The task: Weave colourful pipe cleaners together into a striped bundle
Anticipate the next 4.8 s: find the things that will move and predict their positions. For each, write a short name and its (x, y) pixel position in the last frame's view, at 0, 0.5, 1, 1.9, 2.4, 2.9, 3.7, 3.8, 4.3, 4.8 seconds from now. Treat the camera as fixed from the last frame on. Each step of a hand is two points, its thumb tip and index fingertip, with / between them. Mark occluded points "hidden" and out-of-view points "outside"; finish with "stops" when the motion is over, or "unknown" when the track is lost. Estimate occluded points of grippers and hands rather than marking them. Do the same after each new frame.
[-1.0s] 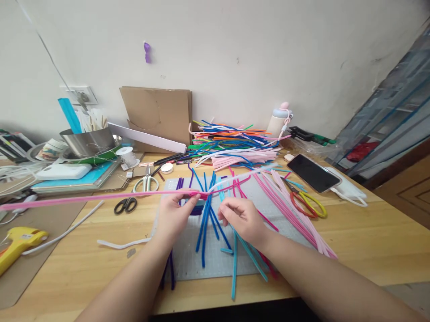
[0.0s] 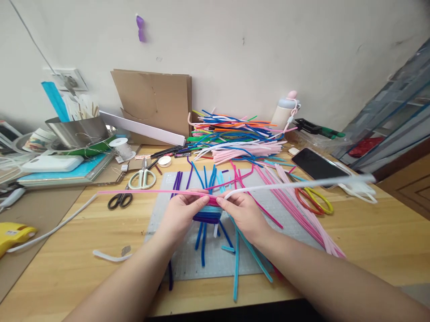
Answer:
left hand: (211, 197)/(212, 196) (208, 197)/(205, 191) (204, 194)/(202, 191) (212, 202)/(209, 203) (210, 199)/(208, 199) (214, 202)/(214, 201) (211, 200)/(212, 199) (211, 201)/(211, 199) (210, 200)/(205, 198) (211, 200)/(208, 201)

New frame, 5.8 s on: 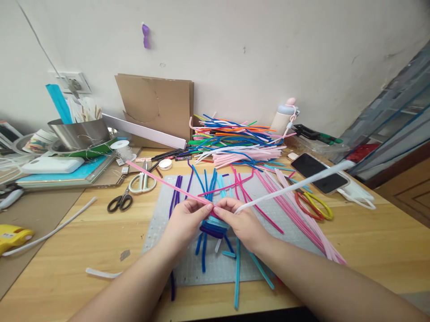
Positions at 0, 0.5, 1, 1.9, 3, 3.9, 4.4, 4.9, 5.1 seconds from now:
striped woven pipe cleaner bundle: (215, 224) (215, 225) (204, 207) (211, 222) (208, 225) (209, 224) (213, 222) stops
left hand: (216, 206)/(216, 206) (218, 209)/(214, 207) (203, 195)/(200, 196) (215, 208)/(216, 207) (215, 208)/(214, 203) (215, 207)/(215, 204) (215, 207)/(216, 206) (214, 207)/(216, 208) (212, 208)/(215, 210)
right hand: (214, 208)/(215, 212) (214, 209)/(217, 213) (222, 202)/(231, 221) (214, 208)/(209, 213) (213, 208)/(208, 215) (215, 208)/(211, 216) (217, 208)/(214, 217) (217, 207)/(213, 216) (216, 209)/(211, 218)

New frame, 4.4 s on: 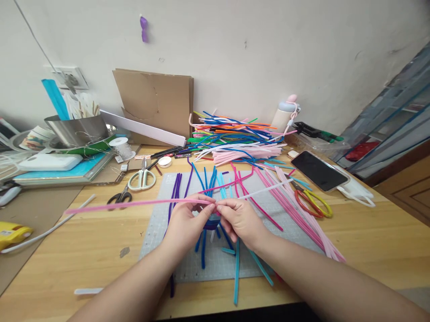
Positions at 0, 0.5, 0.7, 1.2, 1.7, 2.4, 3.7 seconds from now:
left hand: (214, 205)/(215, 204) (214, 204)/(216, 206) (212, 205)/(214, 208) (211, 207)/(214, 209) (211, 206)/(214, 209) (214, 208)/(216, 213) (212, 211)/(213, 201)

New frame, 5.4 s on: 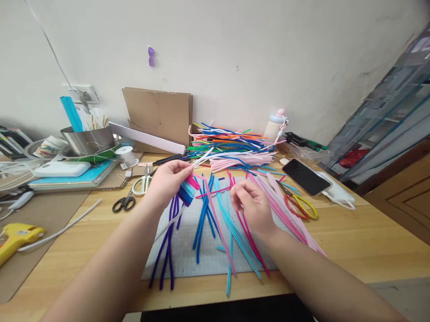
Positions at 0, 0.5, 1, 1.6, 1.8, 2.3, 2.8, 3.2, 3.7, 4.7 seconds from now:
striped woven pipe cleaner bundle: (188, 189) (203, 206) (222, 208) (209, 211) (207, 211) (202, 215) (200, 213) (199, 213) (198, 212) (198, 216)
left hand: (198, 167)/(193, 170) (220, 182)/(216, 179) unknown
right hand: (233, 187)/(232, 196) (236, 204)/(222, 233) (237, 203)/(224, 228) (215, 209)/(216, 217) (214, 208)/(213, 214) (208, 215)/(205, 217) (206, 216)/(204, 215) (206, 213)/(211, 219) (206, 212)/(208, 215) (205, 217)/(204, 214)

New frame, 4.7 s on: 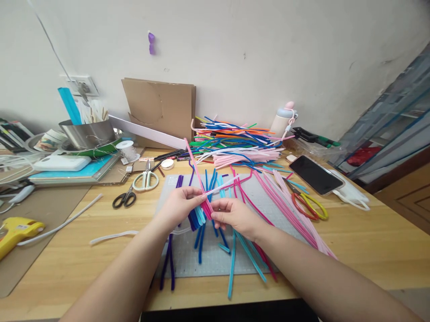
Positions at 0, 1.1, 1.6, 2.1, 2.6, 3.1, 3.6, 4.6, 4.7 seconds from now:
striped woven pipe cleaner bundle: (200, 214) (200, 209) (200, 211) (200, 210) (201, 210) (201, 214) (205, 224) (202, 228) (203, 229)
left hand: (209, 196)/(206, 200) (206, 192)/(204, 196) (207, 195)/(205, 199) (205, 193)/(203, 198) (207, 194)/(205, 198) (207, 198)/(206, 205) (214, 210)/(211, 211) (212, 212)/(212, 217) (212, 213)/(211, 218)
right hand: (208, 215)/(207, 212) (210, 206)/(214, 210) (209, 208)/(212, 211) (209, 208)/(210, 212) (210, 208)/(212, 213) (213, 207)/(217, 216) (216, 208)/(215, 209) (213, 213)/(215, 208) (212, 214)/(214, 209)

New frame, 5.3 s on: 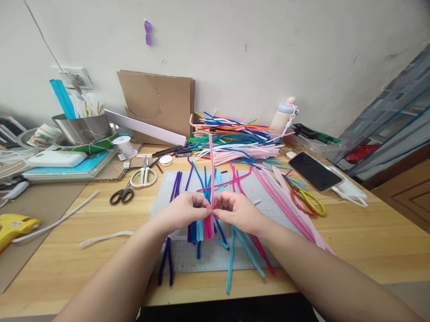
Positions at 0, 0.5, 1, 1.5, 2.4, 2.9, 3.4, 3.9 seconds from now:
striped woven pipe cleaner bundle: (201, 228) (200, 228) (201, 225) (200, 228) (203, 209) (207, 207) stops
left hand: (212, 212)/(210, 217) (210, 212)/(210, 217) (207, 211)/(210, 213) (209, 212)/(211, 215) (208, 196)/(208, 199) (210, 199)/(212, 201) stops
right hand: (212, 212)/(213, 209) (217, 214)/(213, 217) (211, 210)/(216, 213) (212, 215)/(216, 214) (229, 194)/(230, 197) (213, 202)/(214, 202) stops

